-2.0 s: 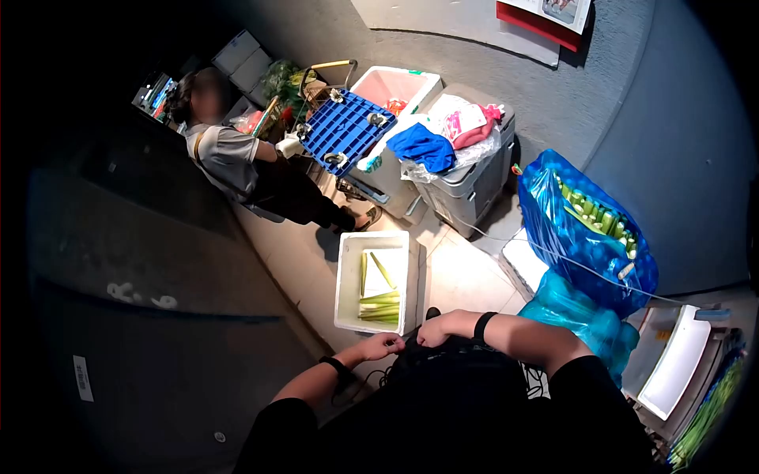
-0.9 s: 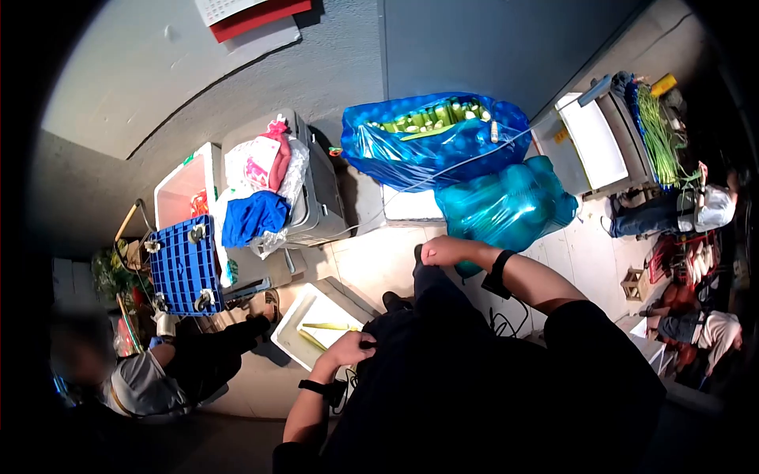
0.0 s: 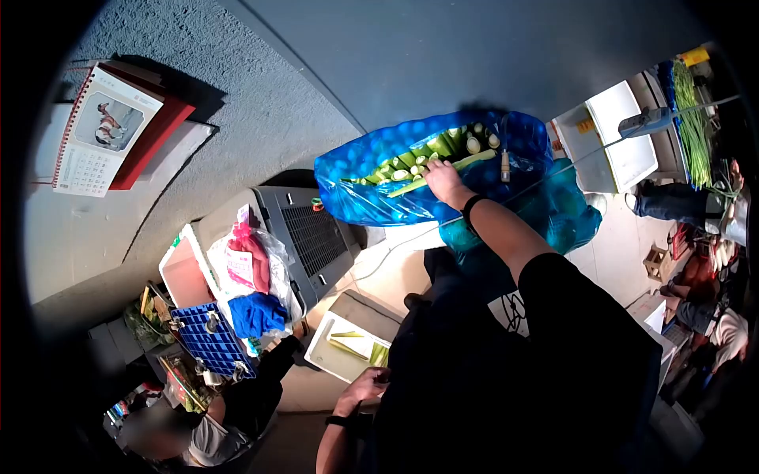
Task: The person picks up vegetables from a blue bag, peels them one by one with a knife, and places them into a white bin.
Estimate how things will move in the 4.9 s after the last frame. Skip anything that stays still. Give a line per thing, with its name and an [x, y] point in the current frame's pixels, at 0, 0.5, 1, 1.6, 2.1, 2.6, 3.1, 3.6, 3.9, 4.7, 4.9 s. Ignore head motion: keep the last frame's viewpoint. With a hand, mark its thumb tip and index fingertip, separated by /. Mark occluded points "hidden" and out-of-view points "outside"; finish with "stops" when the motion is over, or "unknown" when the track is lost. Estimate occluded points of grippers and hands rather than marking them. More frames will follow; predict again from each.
pale green vegetable stalk: [442, 172] [358, 300] [311, 362] [481, 419] [468, 353] [456, 359] [467, 334] [565, 360] [615, 358] [654, 343] [662, 343]
curved knife with wooden handle: [505, 161] [505, 161] [505, 161] [505, 161] [505, 161] [503, 159] [541, 216] [620, 329] [624, 342] [658, 328] [661, 324]
left hand: [390, 386]/[390, 377] [338, 321]/[347, 320] [338, 328]/[334, 311] [458, 352]/[454, 334] [458, 353]/[444, 349] [448, 364]/[436, 356] [446, 334]/[442, 321] [529, 342]/[531, 332] [589, 340]/[580, 336] [627, 333]/[614, 325] [635, 332]/[622, 323]
right hand: [431, 178]/[428, 173] [392, 269]/[377, 266] [391, 346]/[367, 347] [485, 376]/[493, 363] [502, 200]/[504, 196] [501, 171]/[504, 167] [546, 235]/[536, 236] [617, 355]/[621, 346] [632, 351]/[640, 342] [662, 340]/[666, 334] [664, 337]/[668, 333]

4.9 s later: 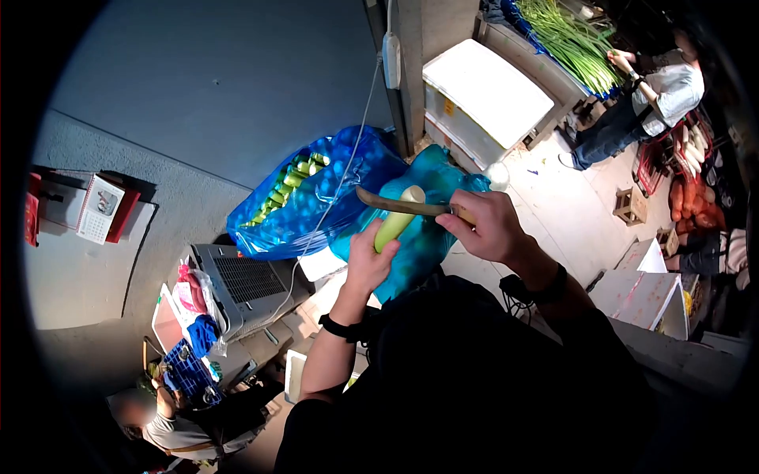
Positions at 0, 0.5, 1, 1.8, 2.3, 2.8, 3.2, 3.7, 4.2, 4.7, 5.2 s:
pale green vegetable stalk: [395, 222] [417, 209] [427, 197] [389, 226] [379, 230] [383, 231] [384, 218] [366, 219] [313, 267] [269, 339] [306, 406]
curved knife with wooden handle: [414, 207] [438, 198] [456, 179] [414, 218] [411, 205] [422, 153] [421, 120] [404, 140] [384, 184] [300, 307] [287, 353]
left hand: [405, 238]/[388, 237] [424, 230]/[408, 222] [433, 213]/[421, 208] [399, 244]/[388, 219] [384, 247]/[378, 229] [388, 253]/[382, 235] [395, 234]/[375, 227] [379, 234]/[362, 236] [290, 264]/[293, 259] [265, 344]/[256, 337] [306, 411]/[298, 405]
right hand: [442, 222]/[459, 216] [464, 207]/[483, 206] [482, 194]/[504, 197] [447, 225]/[474, 219] [436, 216]/[464, 215] [431, 187]/[423, 191] [416, 178]/[410, 181] [399, 186]/[403, 189] [390, 229]/[392, 231] [322, 341]/[326, 335] [304, 372]/[308, 373]

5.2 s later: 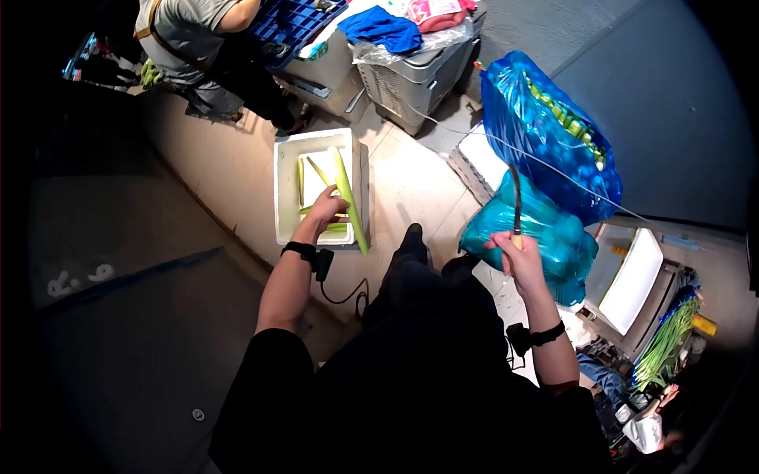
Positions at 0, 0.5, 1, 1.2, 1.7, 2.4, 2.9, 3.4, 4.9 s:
pale green vegetable stalk: [349, 199] [324, 222] hidden hidden hidden hidden hidden hidden hidden
curved knife with wooden handle: [517, 207] hidden hidden hidden hidden [642, 315] [605, 318] [629, 283] [668, 233]
thick green vegetable stalk: hidden hidden hidden hidden hidden hidden [580, 153] [617, 126] [685, 161]
left hand: [348, 205]/[341, 186] [327, 240]/[324, 244] [362, 215]/[358, 215] [382, 209]/[377, 207] [446, 189]/[437, 188] [591, 150]/[590, 141] [576, 159]/[580, 153] [610, 116]/[613, 104] [680, 212]/[686, 191]
right hand: [500, 235]/[493, 237] [679, 389]/[655, 391] unknown

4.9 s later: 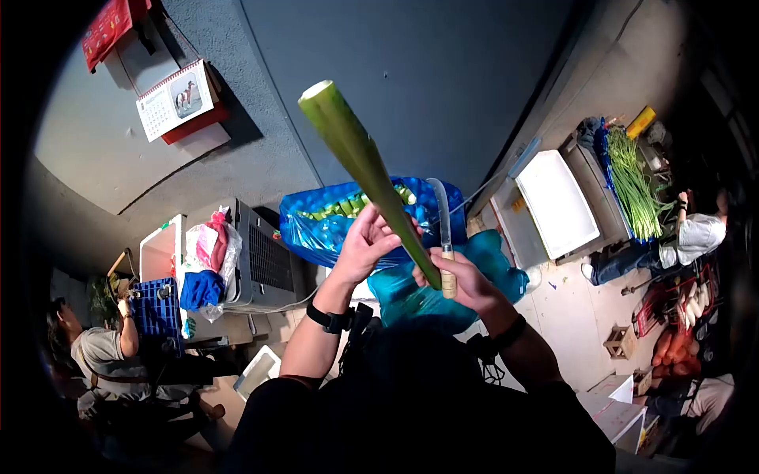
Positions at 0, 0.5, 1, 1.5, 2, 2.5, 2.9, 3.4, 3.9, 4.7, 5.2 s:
curved knife with wooden handle: [445, 235] [437, 248] [453, 235] [515, 234] [599, 242] [518, 220] [433, 249] [450, 250] [451, 258] [448, 249] [436, 249]
thick green vegetable stalk: [370, 178] [395, 203] [402, 204] [360, 211] [383, 219] [400, 207] [417, 181] [419, 196] [419, 194] [410, 205] [422, 202]
dark green outer peel strip: hidden hidden hidden [489, 180] [591, 197] [554, 216] stops
left hand: [400, 238]/[397, 199] [407, 217]/[391, 199] [409, 233]/[412, 220] [360, 241]/[367, 229] [376, 251]/[383, 242] [396, 241]/[402, 227] [419, 233]/[407, 201] [420, 236]/[425, 229] [426, 248]/[430, 233] [416, 242]/[417, 226] [426, 256]/[429, 230]
right hand: [433, 259]/[419, 261] [412, 284]/[412, 274] [429, 274]/[423, 270] [493, 259]/[496, 253] [584, 243]/[588, 252] [499, 241]/[495, 244] [417, 268]/[426, 251] [425, 279]/[426, 274] [428, 288]/[429, 282] [429, 279]/[432, 279] [435, 280]/[440, 283]

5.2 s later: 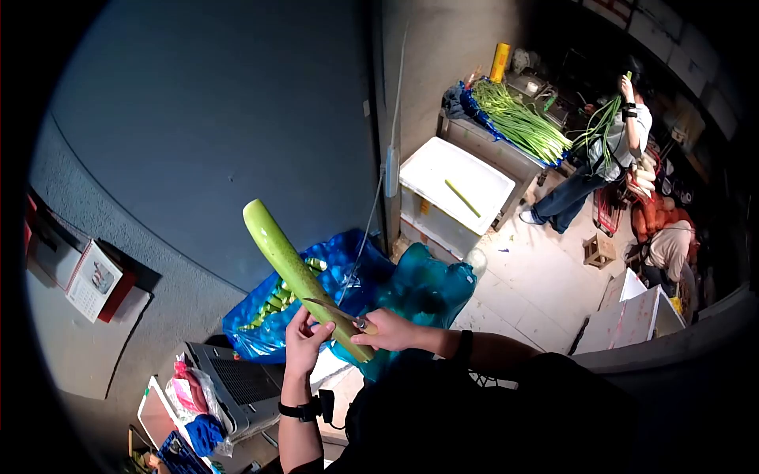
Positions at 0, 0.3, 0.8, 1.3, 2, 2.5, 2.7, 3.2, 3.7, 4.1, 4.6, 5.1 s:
curved knife with wooden handle: [338, 314] [342, 315] [340, 318] [379, 287] [470, 242] [522, 167] [487, 198] [434, 248] [402, 247] [379, 260] [376, 295] [390, 270]
thick green vegetable stalk: [302, 282] [304, 281] [301, 287] [284, 286] [291, 304] [318, 305] [333, 308] [370, 303] [354, 310] [340, 318] [342, 347] [342, 342]
light green outer peel strip: hidden hidden hidden [350, 257] [462, 170] [484, 144] [456, 208] stops
left hand: [332, 325]/[323, 301] [334, 325]/[324, 302] [331, 329]/[324, 311] [295, 340]/[282, 315] [293, 349]/[279, 337] [315, 353]/[305, 339] [326, 356]/[314, 343] [343, 350]/[345, 345] [344, 345]/[342, 334] [352, 334]/[325, 308] [354, 356]/[334, 331] [354, 354]/[339, 332]
right hand: [352, 340]/[360, 338] [353, 340]/[363, 335] [359, 344]/[365, 335] [390, 310]/[393, 300] [456, 261]/[458, 258] [509, 184]/[520, 188] [479, 220]/[487, 221] [419, 276]/[406, 259] [362, 301]/[369, 281] [346, 324]/[350, 297] [364, 342]/[352, 319] [373, 315]/[369, 311]

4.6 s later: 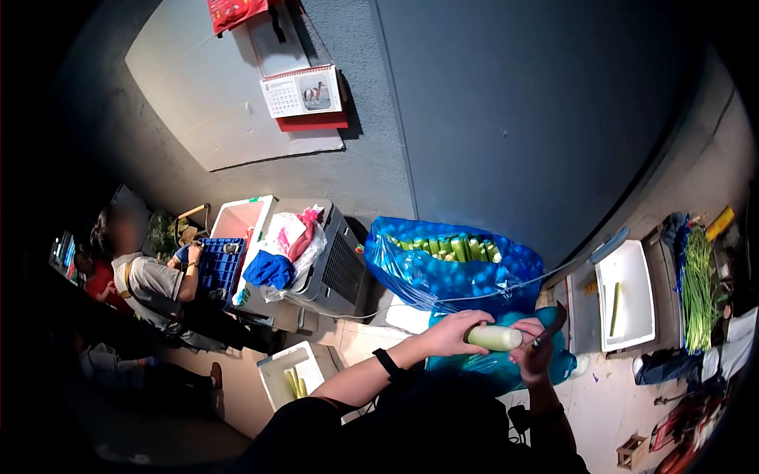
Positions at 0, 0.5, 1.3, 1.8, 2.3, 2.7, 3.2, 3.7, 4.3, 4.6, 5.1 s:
curved knife with wooden handle: [550, 328] [573, 321] [626, 321] [561, 327] [579, 333] [618, 352] [584, 335] [605, 330] [580, 308] [616, 285] [612, 294]
thick green vegetable stalk: [486, 338] [489, 335] [506, 315] [540, 321] [558, 326] [577, 345] [561, 327] [546, 325] [527, 336] [533, 327] [520, 330]
left hand: [485, 353]/[493, 322] [485, 350]/[494, 325] [504, 332]/[504, 315] [537, 339]/[541, 321] [549, 338]/[554, 327] [569, 355]/[578, 346] [553, 338]/[568, 324] [540, 338]/[547, 325] [522, 362]/[525, 340] [469, 362]/[474, 359] [440, 347]/[439, 362]
right hand: [505, 351]/[517, 328] [531, 339]/[531, 334] [612, 324]/[608, 341] [565, 347]/[574, 353] [583, 352]/[586, 355] [610, 370]/[606, 380] [588, 356]/[594, 365] [594, 348]/[598, 349] [550, 335]/[553, 318] [586, 296]/[580, 294] [594, 293]/[587, 299]

